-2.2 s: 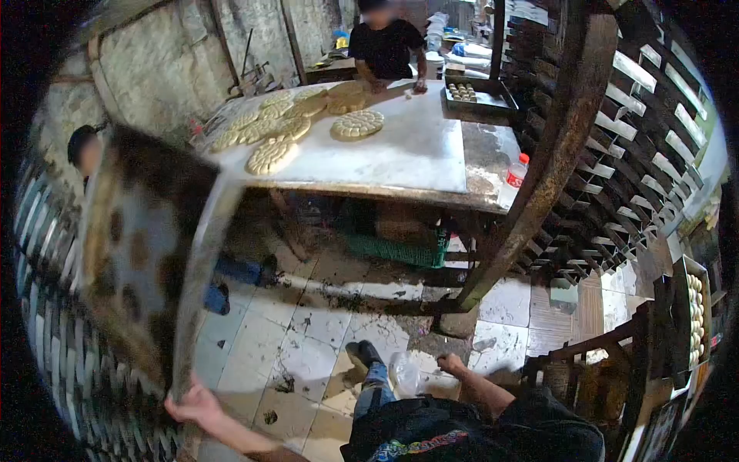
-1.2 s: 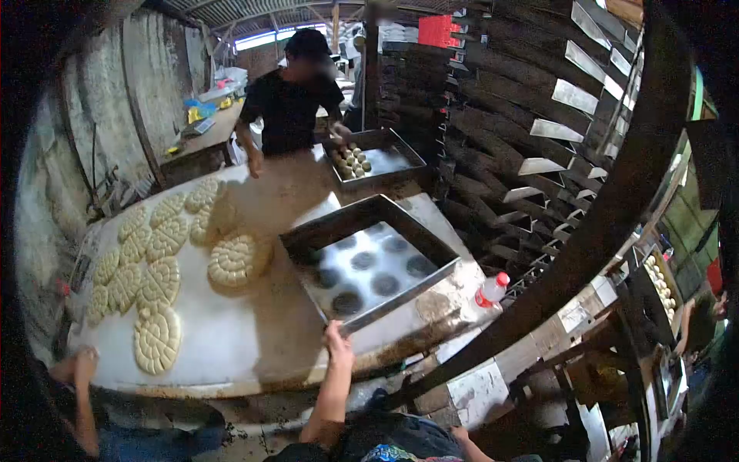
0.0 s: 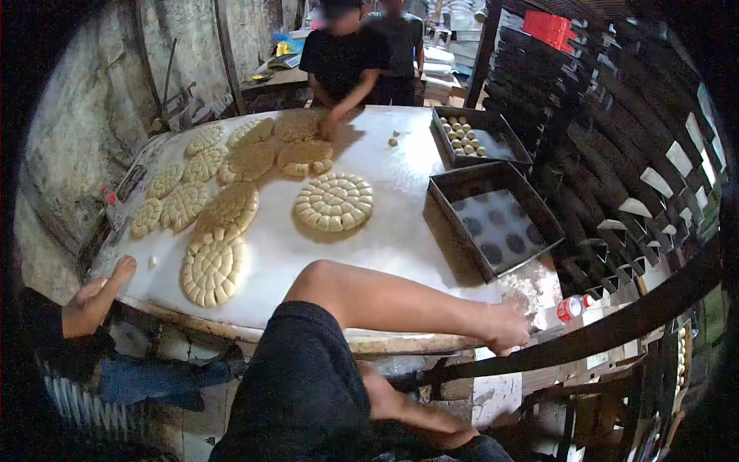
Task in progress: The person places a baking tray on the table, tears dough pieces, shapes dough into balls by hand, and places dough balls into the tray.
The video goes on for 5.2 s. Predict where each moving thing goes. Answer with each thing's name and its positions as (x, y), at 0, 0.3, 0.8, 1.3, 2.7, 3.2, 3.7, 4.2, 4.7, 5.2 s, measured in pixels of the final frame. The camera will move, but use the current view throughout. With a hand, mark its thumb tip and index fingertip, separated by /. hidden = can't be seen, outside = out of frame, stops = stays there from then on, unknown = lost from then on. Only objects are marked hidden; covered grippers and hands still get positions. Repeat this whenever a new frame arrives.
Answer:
small pale dough piece: hidden hidden hidden hidden hidden hidden hidden hidden (266, 320) (397, 281)
small pale dough piece: hidden hidden hidden hidden hidden hidden hidden hidden (281, 325) (407, 304)
left hand: (503, 349)/(511, 340) (551, 404)/(551, 394) outside (429, 379)/(431, 367) (327, 203)/(323, 205) (280, 262)/(279, 268) (216, 285)/(213, 295) (209, 291)/(211, 308) (259, 322)/(265, 321) (397, 277)/(400, 274)
right hand: (333, 397)/(323, 383) outside unknown

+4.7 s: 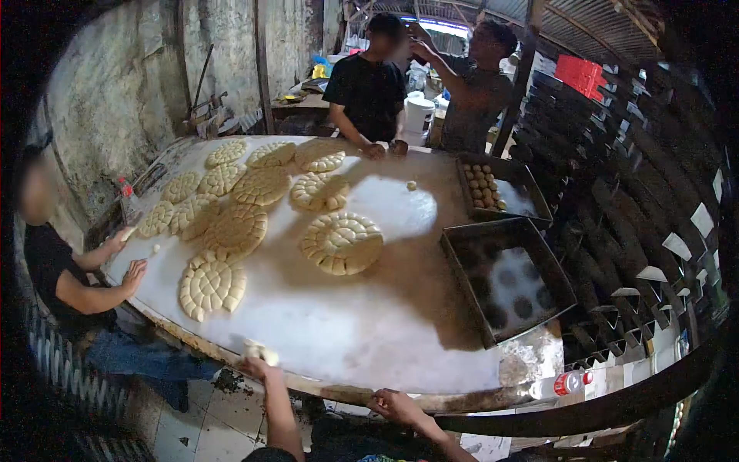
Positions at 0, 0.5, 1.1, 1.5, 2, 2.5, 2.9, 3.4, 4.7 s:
small pale dough piece: (254, 350) (389, 341) (296, 308) (300, 313) (301, 313) (309, 324) (307, 325) hidden (305, 310)
small pale dough piece: (269, 357) (396, 364) (387, 342) (377, 345) stops
small pale dough piece: hidden hidden hidden hidden hidden hidden hidden (422, 419) outside
left hand: (247, 351)/(253, 349) (389, 337)/(393, 333) (289, 302)/(292, 299) (310, 312)/(301, 308) (310, 315)/(304, 310) (313, 330)/(307, 316) (311, 329)/(306, 315) (288, 292)/(281, 282) (311, 313)/(303, 304)
right hand: (371, 405)/(374, 398) (424, 346)/(409, 341) (377, 348)/(390, 334) (409, 381)/(429, 367) (469, 434)/(460, 429) outside outside (413, 430)/(413, 427) outside

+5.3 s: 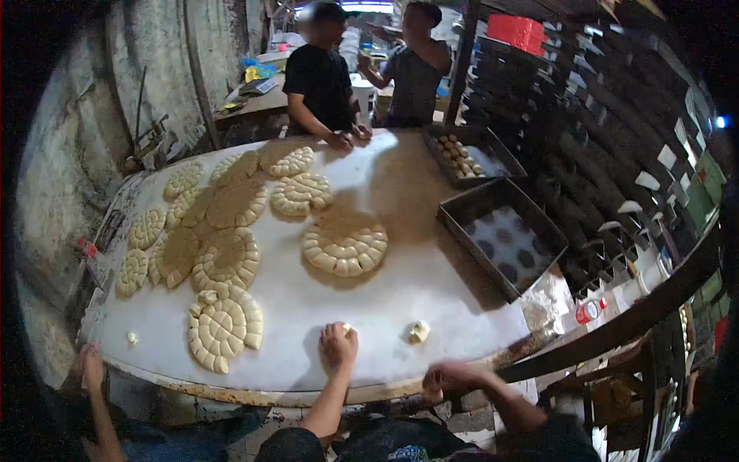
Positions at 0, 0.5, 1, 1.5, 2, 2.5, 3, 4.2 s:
small pale dough piece: (344, 330) (344, 331) (347, 315) (334, 308) (319, 357) (333, 345) (309, 333) (511, 290)
small pale dough piece: (417, 333) (418, 319) (423, 306) (445, 299) (466, 325) (429, 333) (437, 330) (538, 263)
left hand: (350, 331)/(342, 327) (351, 331)/(342, 326) (359, 313)/(354, 315) (346, 305)/(342, 307) (327, 348)/(323, 349) (341, 338)/(337, 338) (319, 331)/(314, 327) (469, 279)/(462, 269)
right hand: (430, 383)/(426, 379) (402, 317)/(409, 306) (411, 306)/(417, 302) (434, 298)/(437, 297) (454, 322)/(458, 316) (421, 326)/(423, 323) (429, 325)/(433, 319) (544, 267)/(550, 256)

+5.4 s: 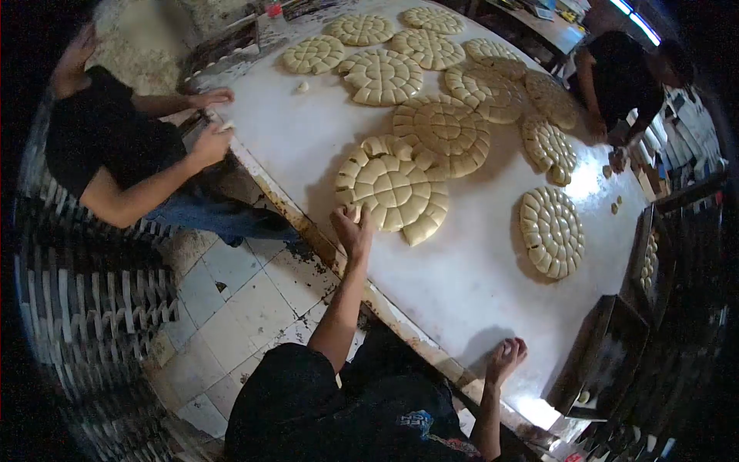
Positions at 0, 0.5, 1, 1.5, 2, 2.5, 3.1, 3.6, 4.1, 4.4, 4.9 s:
small pale dough piece: (352, 213) (415, 294) (506, 372) (459, 309) (452, 329) (459, 321) (445, 305) (463, 296) (586, 375) stops
small pale dough piece: (365, 219) (413, 307) (492, 381) (499, 364) (496, 368) (503, 366) (503, 377) (486, 366) (591, 395) (594, 387) (594, 387)
left hand: (359, 208)/(343, 210) (424, 292)/(430, 295) (524, 387)/(521, 381) (484, 327)/(486, 314) (478, 338)/(475, 335) (486, 331)/(484, 329) (470, 312)/(469, 311) (489, 323)/(494, 306) (596, 390)/(605, 378) (524, 351)/(526, 346) (506, 335)/(506, 333)
right hand: (506, 348)/(510, 343) (506, 361)/(504, 358) (516, 412)/(518, 403) (511, 380)/(526, 370) (516, 368)/(521, 368) (524, 366)/(528, 367) (524, 376)/(527, 377) (504, 383)/(514, 377) (603, 426)/(612, 421) (578, 415)/(584, 414) (538, 387)/(542, 384)

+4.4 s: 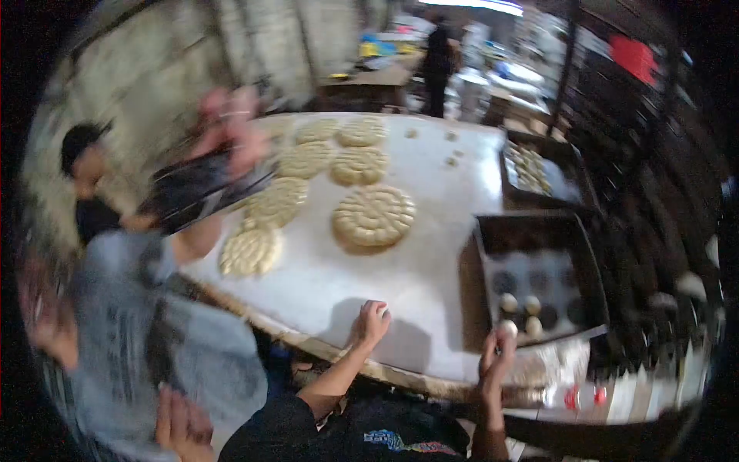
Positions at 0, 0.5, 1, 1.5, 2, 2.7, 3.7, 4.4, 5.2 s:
left hand: (388, 311)/(384, 305) (358, 304)/(354, 302) (356, 305)/(353, 304) (356, 305)/(354, 303) (356, 304)/(354, 303) (355, 304)/(354, 303) (356, 305)/(354, 304) (350, 310)/(347, 308) (355, 304)/(352, 306)
right hand: (491, 337)/(496, 331) (441, 341)/(445, 336) stops

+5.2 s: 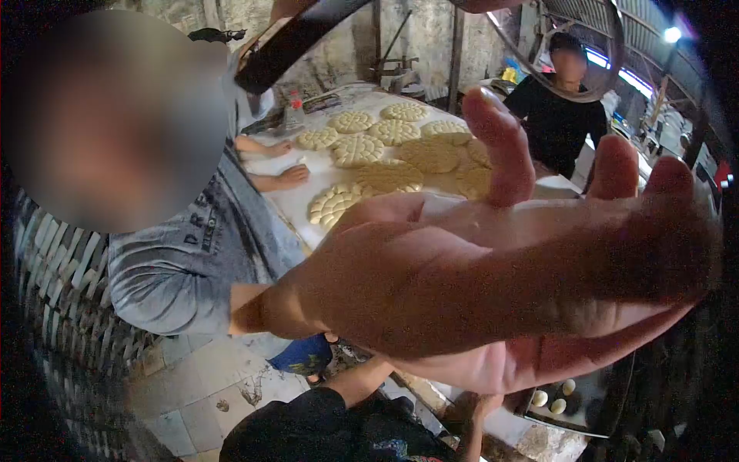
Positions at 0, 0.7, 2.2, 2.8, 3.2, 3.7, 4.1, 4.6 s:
left hand: (435, 315)/(432, 316) (433, 319)/(431, 317) (431, 314)/(429, 312) (254, 206)/(265, 169) (223, 150)/(236, 121) (242, 113)/(256, 92) (338, 189)/(340, 191) (323, 211)/(319, 210)

